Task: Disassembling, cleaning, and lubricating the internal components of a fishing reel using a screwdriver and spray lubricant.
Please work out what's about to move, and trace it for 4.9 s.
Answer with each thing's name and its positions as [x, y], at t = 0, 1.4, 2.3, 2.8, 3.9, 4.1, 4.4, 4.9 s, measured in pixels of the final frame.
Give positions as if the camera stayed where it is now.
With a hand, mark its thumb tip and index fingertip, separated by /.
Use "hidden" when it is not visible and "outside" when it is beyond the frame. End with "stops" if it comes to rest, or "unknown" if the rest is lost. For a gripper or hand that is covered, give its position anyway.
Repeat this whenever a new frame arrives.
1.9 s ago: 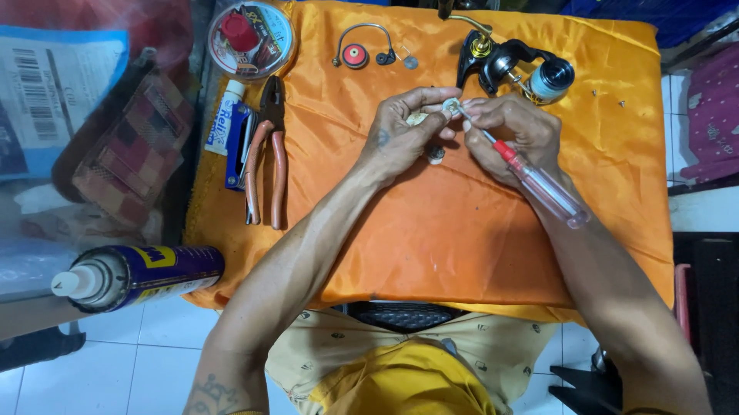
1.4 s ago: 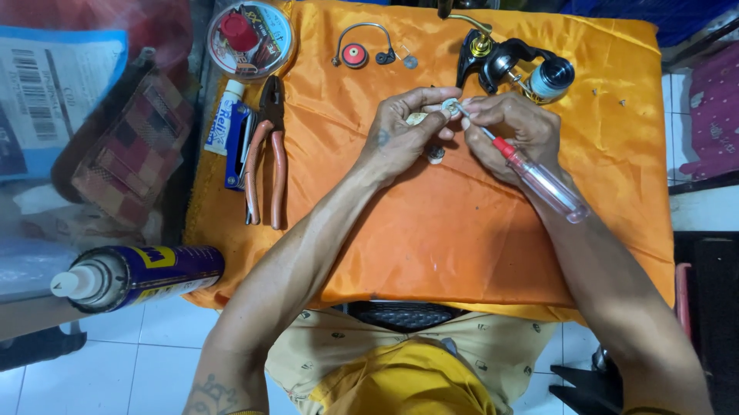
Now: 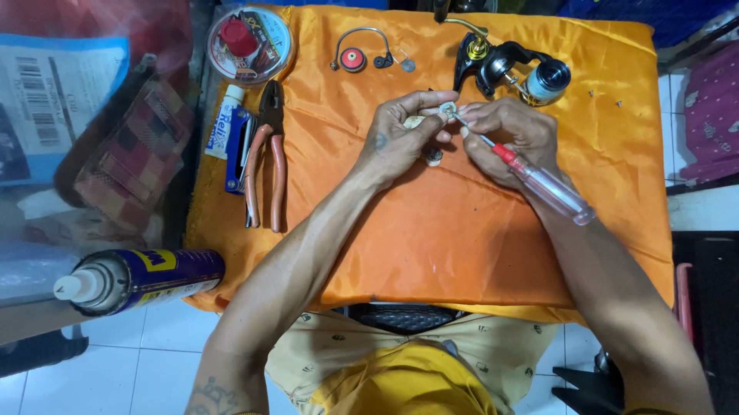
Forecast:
screwdriver with clear and red handle: [524, 169] [519, 172] [520, 168] [517, 165] [654, 43] [625, 65] [603, 80] [609, 77]
right hand: [461, 132]/[473, 126] [461, 133]/[471, 128] [462, 133]/[473, 127] [457, 131]/[467, 126] [638, 38]/[643, 45] [613, 70]/[623, 64] [586, 81]/[603, 82] [601, 85]/[615, 75]

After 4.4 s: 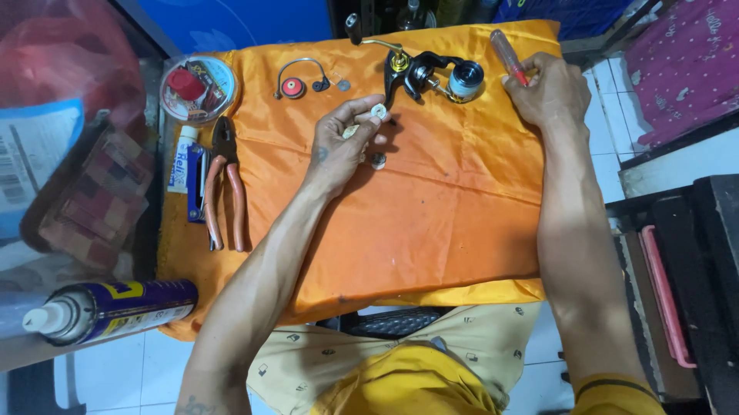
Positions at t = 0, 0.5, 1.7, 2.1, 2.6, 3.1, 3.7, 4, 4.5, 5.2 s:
screwdriver with clear and red handle: [520, 75] [524, 72] [505, 81] stops
small round silver gear: [379, 112] [378, 112] [364, 100] [383, 100] [382, 121] [387, 115] [388, 122] [392, 121] [399, 118] [384, 113]
small crumpled off-white rag: [351, 130] [350, 132] [359, 127] [383, 118] [392, 121] [404, 108] [401, 120] [414, 113] [413, 111] [401, 117]
left hand: [378, 118]/[381, 100] [378, 118]/[380, 100] [341, 98]/[362, 87] [375, 113]/[378, 93] [392, 124]/[388, 105] [388, 125]/[389, 104] [385, 127]/[368, 88] [399, 128]/[389, 100] [399, 131]/[391, 98] [377, 115]/[373, 104]
right hand: [504, 78]/[520, 76] [519, 79]/[528, 69] [374, 143]/[366, 126] [383, 125]/[382, 114] [386, 123]/[388, 112] [400, 109]/[392, 93] [392, 118]/[379, 110] [400, 106]/[393, 109] [398, 107]/[398, 101] [391, 124]/[385, 96]

